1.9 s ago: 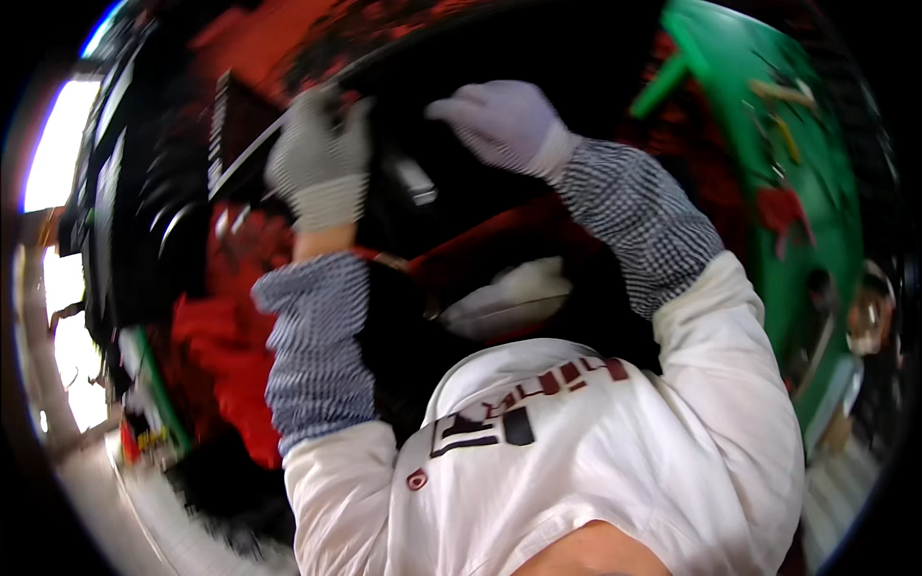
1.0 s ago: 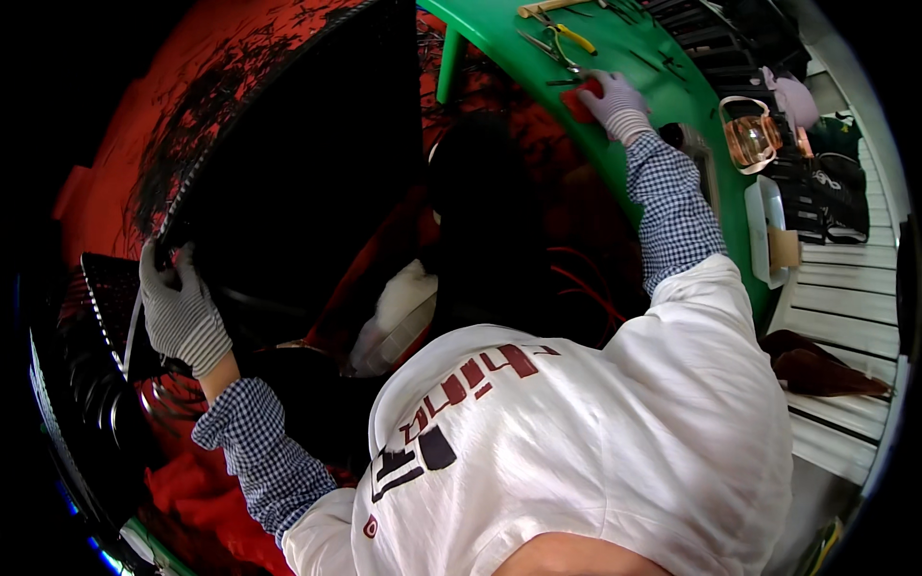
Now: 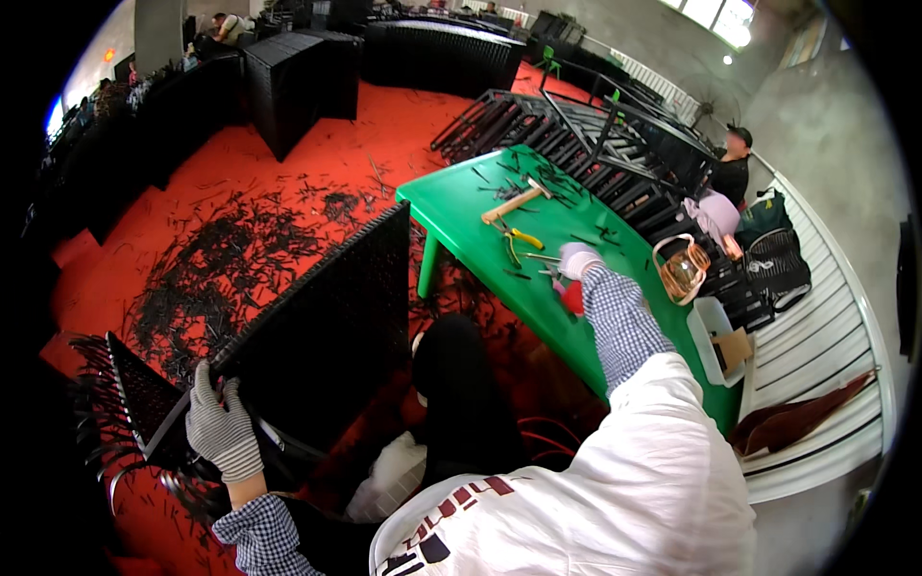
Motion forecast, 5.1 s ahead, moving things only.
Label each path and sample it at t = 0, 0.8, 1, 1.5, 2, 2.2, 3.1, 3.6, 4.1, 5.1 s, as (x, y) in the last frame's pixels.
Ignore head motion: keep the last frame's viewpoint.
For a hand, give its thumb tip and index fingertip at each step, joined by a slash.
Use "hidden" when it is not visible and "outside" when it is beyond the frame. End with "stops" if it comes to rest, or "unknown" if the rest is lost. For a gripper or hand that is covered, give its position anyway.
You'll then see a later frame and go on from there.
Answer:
black woven wicker furniture frame: (310, 346) (270, 369) (265, 372) (262, 368) (259, 369) (261, 376) (265, 385) (281, 376) (284, 369) (279, 380)
metal weaving tool with red-wrapped handle: (565, 279) (283, 384) (272, 374) (263, 366) (261, 366) (261, 366) (269, 359) (294, 353) (297, 356) (285, 370)
left hand: (226, 379)/(200, 358) (221, 360)/(193, 340) (218, 352)/(190, 335) (213, 345)/(189, 328) (212, 347)/(188, 333) (213, 355)/(189, 341) (223, 362)/(194, 340) (225, 369)/(207, 361) (234, 355)/(214, 352) (231, 361)/(215, 356)
right hand: (559, 264)/(563, 257) (308, 356)/(307, 341) (285, 361)/(283, 345) (272, 351)/(272, 337) (272, 347)/(274, 333) (273, 341)/(273, 323) (290, 326)/(286, 310) (301, 336)/(299, 321) stops

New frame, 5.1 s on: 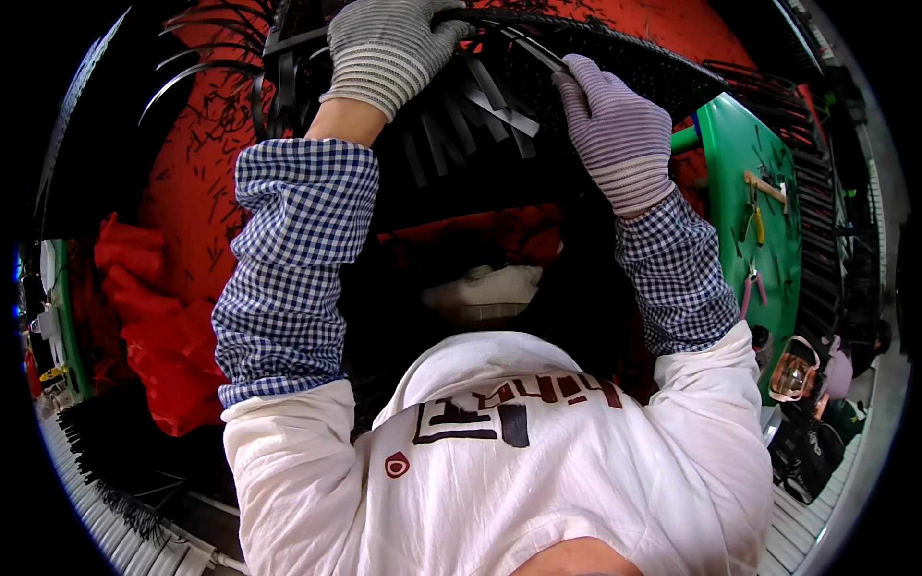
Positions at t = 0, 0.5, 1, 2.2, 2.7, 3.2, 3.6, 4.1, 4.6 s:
black woven wicker furniture frame: (497, 86) (489, 98) (494, 109) (484, 106) (485, 111) (479, 115) (488, 117) stops
metal weaving tool with red-wrapped handle: (563, 71) (560, 74) (555, 75) (572, 91) (581, 84) (487, 71) (582, 107) (585, 97) (584, 82)
left hand: (463, 24)/(441, 9) (448, 42)/(437, 22) (463, 63)/(457, 33) (416, 58)/(374, 42) (415, 63)/(373, 48) (419, 71)/(379, 51) (418, 67)/(379, 45) (431, 53)/(386, 31) (420, 60)/(378, 38)
right hand: (563, 80)/(574, 64) (558, 78)/(568, 62) (540, 79)/(544, 62) (562, 91)/(567, 77) (567, 91)/(571, 77) (488, 78)/(487, 57) (570, 116)/(576, 101) (572, 104)/(582, 85) (574, 89)/(581, 62)

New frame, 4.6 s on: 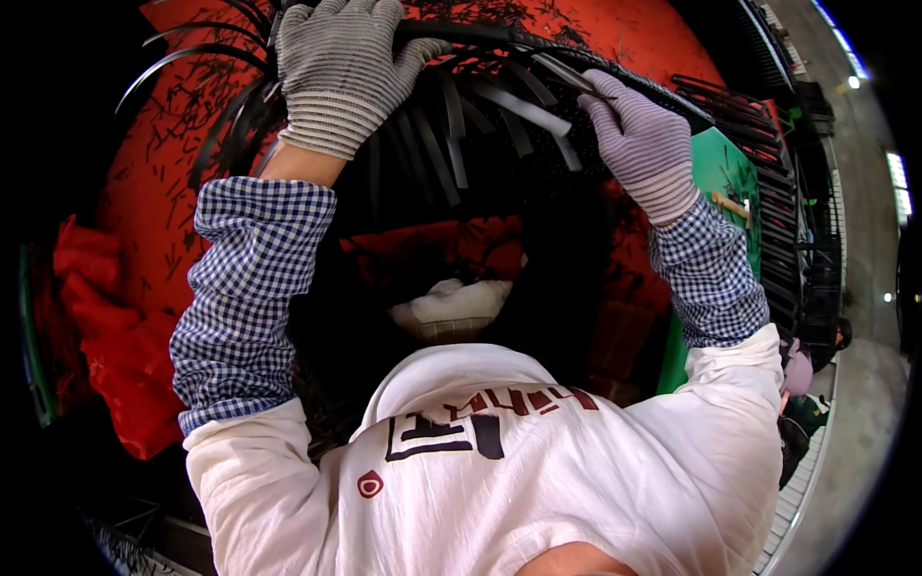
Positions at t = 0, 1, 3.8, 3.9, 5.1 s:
black woven wicker furniture frame: (490, 108) (491, 111) (501, 103) (500, 104) (528, 110)
metal weaving tool with red-wrapped handle: (592, 92) (551, 31) (490, 109) (490, 109) (493, 92)
left hand: (426, 45)/(385, 13) (426, 55)/(389, 26) (490, 61)/(450, 12) (490, 62)/(450, 13) (515, 44)/(486, 28)
right hand: (582, 98)/(590, 72) (536, 45)/(536, 28) (496, 113)/(461, 113) (500, 108)/(466, 113) (488, 91)/(465, 75)

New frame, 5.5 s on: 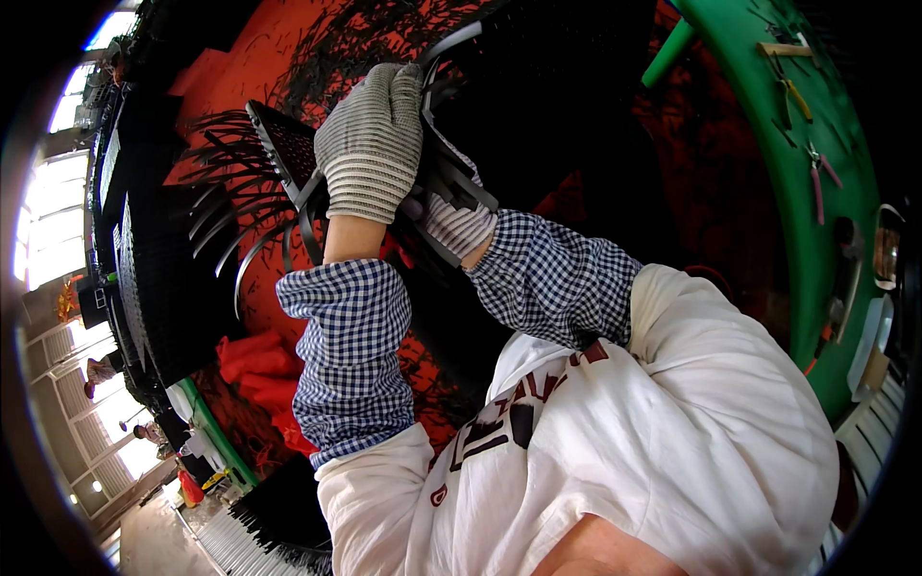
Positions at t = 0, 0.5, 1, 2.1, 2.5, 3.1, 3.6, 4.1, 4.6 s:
black woven wicker furniture frame: (483, 98) (483, 102) (483, 90) (452, 119) (441, 115) (458, 113) (451, 109) (468, 121) (514, 180)
metal weaving tool with red-wrapped handle: (431, 120) (442, 150) (425, 110) (486, 83) (475, 71) (465, 33) (479, 30) (457, 77) hidden
left hand: (415, 69)/(395, 73) (415, 80)/(388, 87) (387, 88)/(373, 82) (415, 91)/(361, 77) (405, 89)/(358, 82) (406, 89)/(365, 81) (391, 98)/(353, 104) (381, 121)/(357, 102) (435, 107)/(412, 67)
right hand: (423, 134)/(397, 145) (429, 153)/(418, 151) (430, 131)/(393, 133) (487, 89)/(488, 84) (474, 77)/(484, 70) (469, 37)/(487, 27) (483, 27)/(481, 19) (462, 81)/(465, 69) (650, 16)/outside

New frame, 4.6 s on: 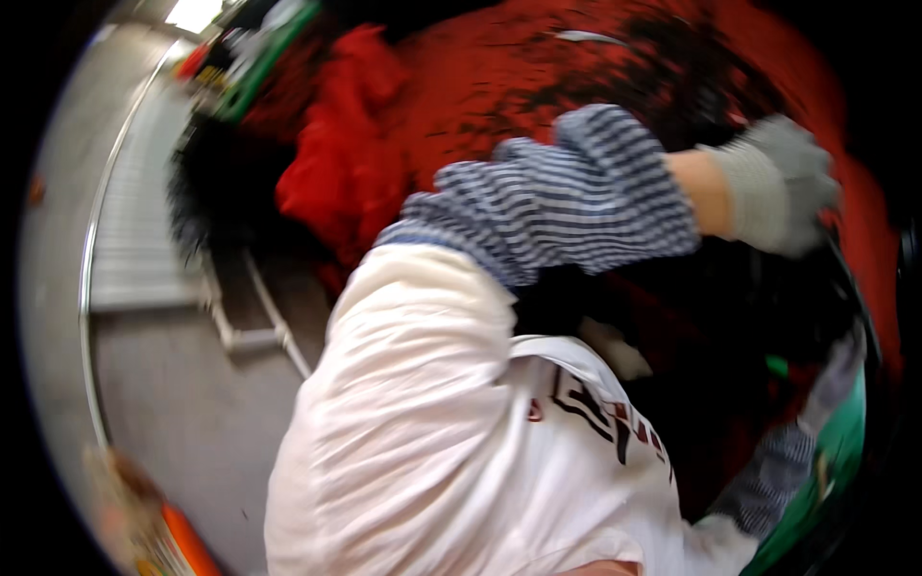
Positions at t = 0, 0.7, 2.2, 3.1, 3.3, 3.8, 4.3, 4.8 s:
black woven wicker furniture frame: (771, 288) (707, 315) (701, 255) (695, 260) (696, 260) (700, 268) stops
metal weaving tool with red-wrapped handle: hidden hidden (760, 343) (731, 280) (736, 280) (734, 278) (729, 278) (737, 280)
left hand: (813, 221)/(823, 195) (710, 264)/(701, 254) (731, 269)/(727, 198) (717, 261)/(722, 210) (717, 260)/(721, 213) (723, 254)/(729, 223) (731, 237)/(733, 222) (734, 238)/(737, 224)
right hand: (847, 345)/(856, 328) (844, 282)/(850, 269) (749, 346)/(777, 325) (717, 311)/(732, 285) (720, 308)/(738, 284) (717, 304)/(734, 282) (723, 305)/(729, 276) (732, 304)/(736, 275)

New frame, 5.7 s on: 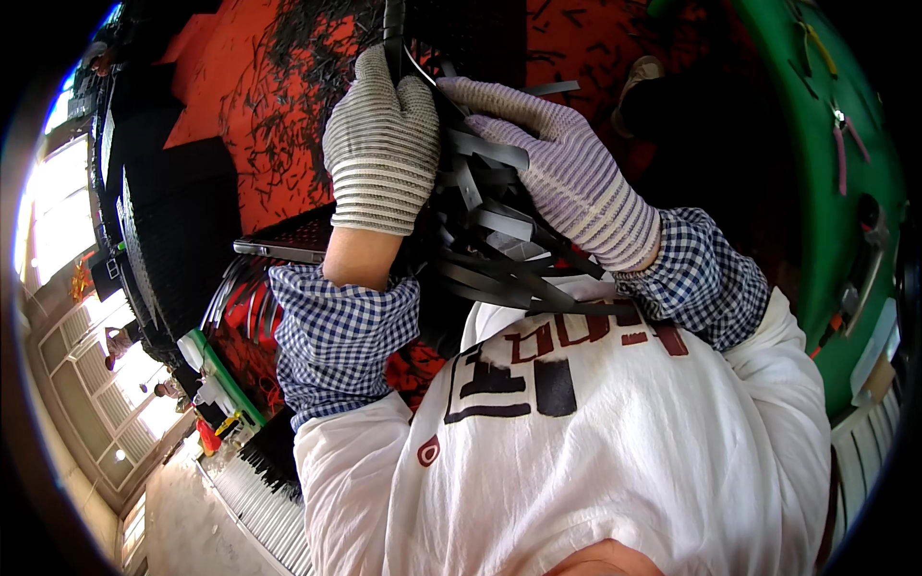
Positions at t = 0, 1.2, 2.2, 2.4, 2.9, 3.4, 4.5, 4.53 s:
metal weaving tool with red-wrapped handle: (444, 95) (435, 95) hidden hidden (425, 100) (424, 94) (428, 103) (426, 102)
left hand: (411, 72)/(394, 59) (407, 65)/(410, 48) (397, 68)/(406, 54) (385, 72)/(393, 53) (384, 75)/(397, 62) (388, 70)/(404, 61) (384, 85)/(383, 62) (384, 83)/(386, 61)
right hand: (473, 122)/(445, 90) (477, 129)/(438, 79) (438, 126)/(429, 82) (427, 134)/(423, 92) (444, 131)/(425, 81) (429, 114)/(422, 81) (433, 123)/(423, 90) (432, 124)/(423, 88)

